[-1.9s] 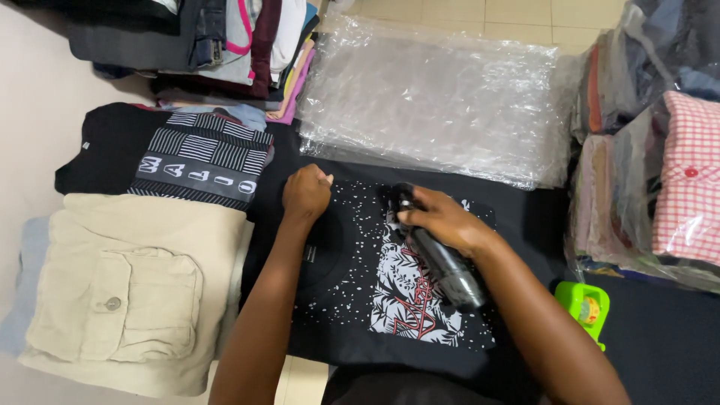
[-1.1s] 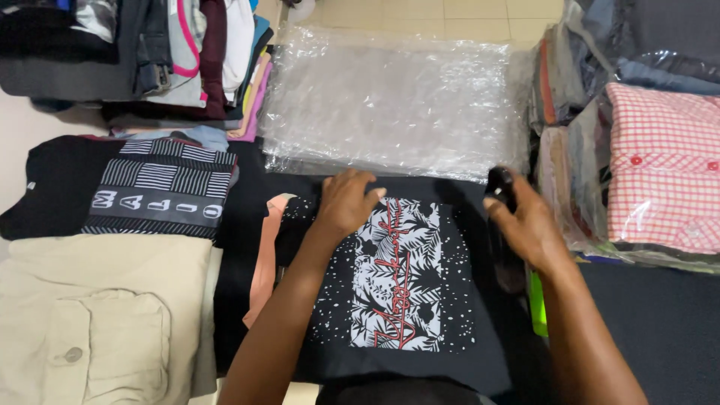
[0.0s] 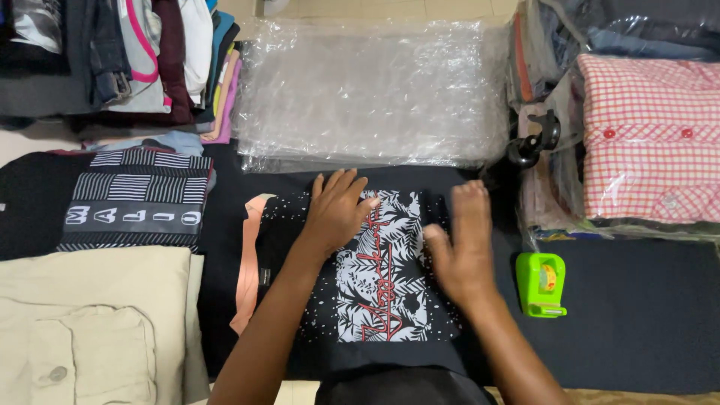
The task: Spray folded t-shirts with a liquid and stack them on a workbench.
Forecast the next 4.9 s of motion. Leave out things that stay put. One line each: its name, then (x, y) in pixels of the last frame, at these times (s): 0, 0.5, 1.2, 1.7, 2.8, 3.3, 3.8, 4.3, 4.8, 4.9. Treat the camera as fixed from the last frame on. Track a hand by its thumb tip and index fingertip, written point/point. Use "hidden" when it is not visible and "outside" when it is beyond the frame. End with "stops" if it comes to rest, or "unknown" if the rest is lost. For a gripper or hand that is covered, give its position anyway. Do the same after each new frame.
left hand: (376, 202)/(365, 183) (336, 239)/(325, 206) (325, 298)/(299, 253) (318, 324)/(286, 281) (338, 243)/(322, 211) (201, 217)/(192, 198) (104, 235)/(90, 220) (97, 242)/(75, 232) (100, 239)/(77, 229) (100, 238)/(77, 229)
right hand: (430, 229)/(458, 188) (387, 247)/(410, 209) (415, 278)/(457, 242) (416, 302)/(446, 258) (425, 228)/(443, 201) (268, 212)/(276, 187) (224, 202)/(224, 202) (209, 207)/(220, 201) (213, 203)/(220, 198) (194, 204)/(207, 198)

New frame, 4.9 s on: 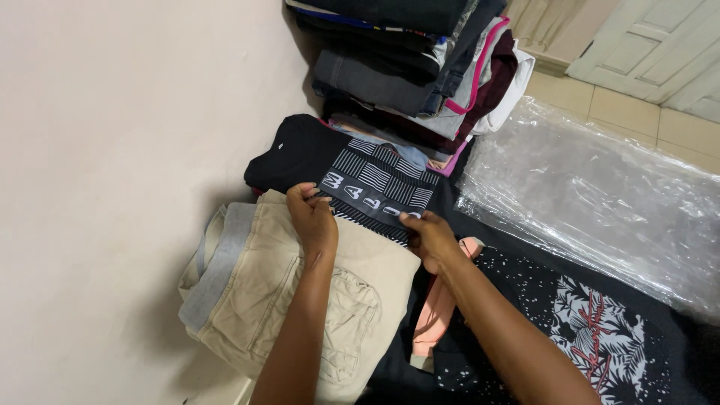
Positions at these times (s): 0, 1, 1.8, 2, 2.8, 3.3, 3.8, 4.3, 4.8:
black striped MALIO t-shirt: (342, 174) (351, 158) (500, 303) (539, 343) (538, 359) (532, 351) stops
left hand: (323, 201)/(314, 185) (340, 160)/(358, 154) (416, 234)/(459, 234) (432, 254)/(480, 256) (453, 298)/(457, 270) (451, 329)/(440, 276) (436, 333)/(439, 281) (455, 252)/(434, 231) (512, 280)/(516, 256)
right hand: (405, 212)/(411, 211) (407, 163)/(418, 161) (618, 394)/(613, 338) outside/(641, 372) outside/(644, 392) outside/(655, 396) outside (558, 384)/(576, 332) (546, 379)/(561, 328)

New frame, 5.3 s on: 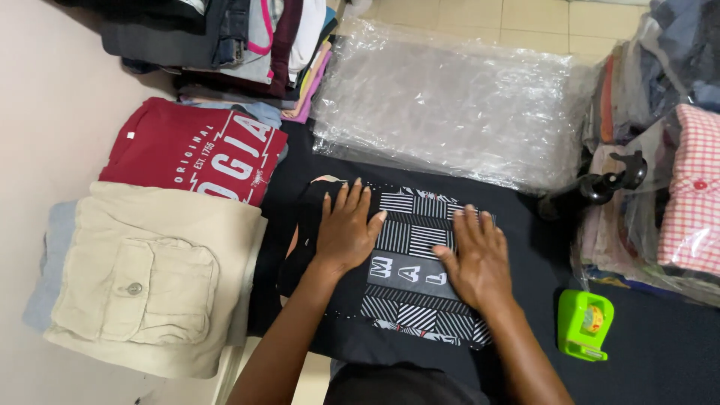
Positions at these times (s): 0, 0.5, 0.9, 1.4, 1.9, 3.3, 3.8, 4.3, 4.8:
black spray bottle: (585, 192) (585, 192) (585, 192) (585, 192) (585, 192) (585, 192) (585, 192) (585, 192) (566, 186)
left hand: (384, 215)/(366, 190) (370, 208)/(346, 186) (414, 248)/(401, 213) (347, 247)/(335, 215) (304, 295)/(284, 271) (412, 257)/(407, 227) (373, 243)/(356, 210) (374, 242)/(356, 211) (373, 242)/(350, 215)
right hand: (432, 250)/(459, 213) (488, 253)/(515, 234) (411, 291)/(433, 247) (458, 331)/(480, 289) (481, 345)/(492, 330) (441, 287)/(452, 250) (473, 278)/(496, 245) (586, 191)/(667, 187) (563, 163)/(583, 141)

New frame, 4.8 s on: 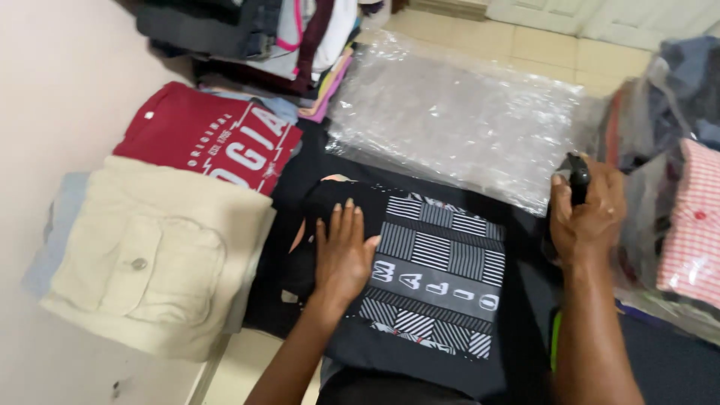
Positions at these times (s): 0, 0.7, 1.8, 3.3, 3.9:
black spray bottle: (569, 202) (389, 211) (489, 265) (433, 338) (381, 325)
left hand: (377, 238)/(356, 210) (418, 284)/(404, 246) (420, 285)/(405, 247) (278, 288)/(282, 265) (278, 287)/(283, 277)
right hand: (568, 178)/(589, 158) (330, 194)/(332, 182) (446, 233)/(447, 213) (393, 324)/(397, 289) (334, 302)/(341, 271)

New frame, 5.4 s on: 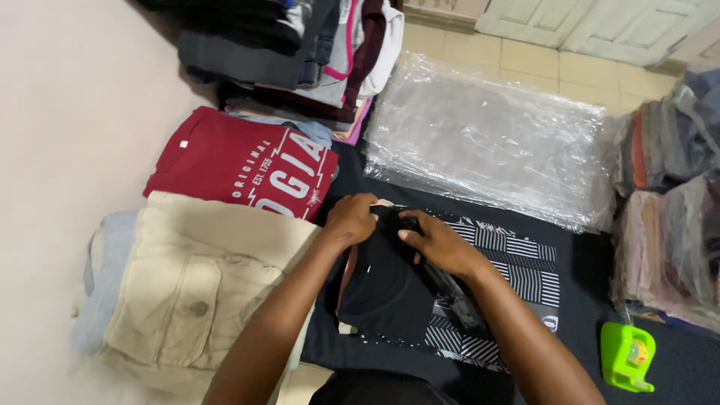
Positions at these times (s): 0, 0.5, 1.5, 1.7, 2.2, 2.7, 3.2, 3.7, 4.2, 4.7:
black spray bottle: (447, 283) (453, 285) (556, 337) (571, 316) (621, 229) (627, 233) stops
left hand: (376, 216)/(376, 202) (375, 211)/(370, 208) (509, 254)/(504, 229) (519, 253)/(512, 232) (542, 256)/(533, 243) (541, 256)/(531, 242) (535, 250)/(523, 245) (509, 272)/(502, 238) (452, 276)/(433, 235) (414, 246)/(383, 209)
right hand: (400, 234)/(399, 216) (413, 227)/(415, 210) (554, 281)/(551, 258) (580, 268)/(583, 242) (651, 216)/(680, 202) (621, 251)/(696, 250) (521, 289)/(546, 263) (562, 289)/(589, 265) (506, 284)/(524, 258) (550, 277)/(564, 268)

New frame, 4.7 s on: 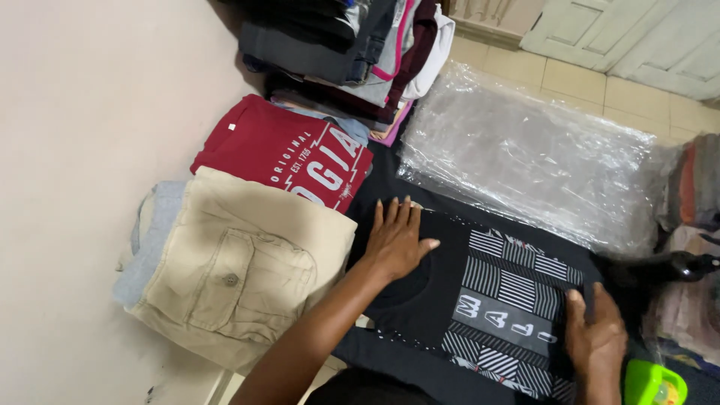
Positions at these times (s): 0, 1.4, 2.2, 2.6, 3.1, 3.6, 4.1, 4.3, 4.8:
red OGJA t-shirt: (285, 156) (293, 145) (392, 181) (453, 261) (482, 304) (482, 307) (481, 304) (482, 309) (471, 300)
left hand: (438, 242)/(413, 203) (330, 138)/(325, 135) (328, 160)/(359, 143) (371, 199)/(413, 194) (387, 255)/(417, 243) (401, 269)/(415, 238) (410, 323)/(399, 239) (399, 327)/(399, 249) (421, 207)/(400, 187)
right hand: (573, 294)/(591, 288) (348, 147)/(338, 144) (461, 190)/(451, 171) (547, 319)/(546, 275) (584, 355)/(586, 296) (591, 368)/(598, 310) outside/(591, 344) outside/(565, 361) (597, 292)/(600, 268)

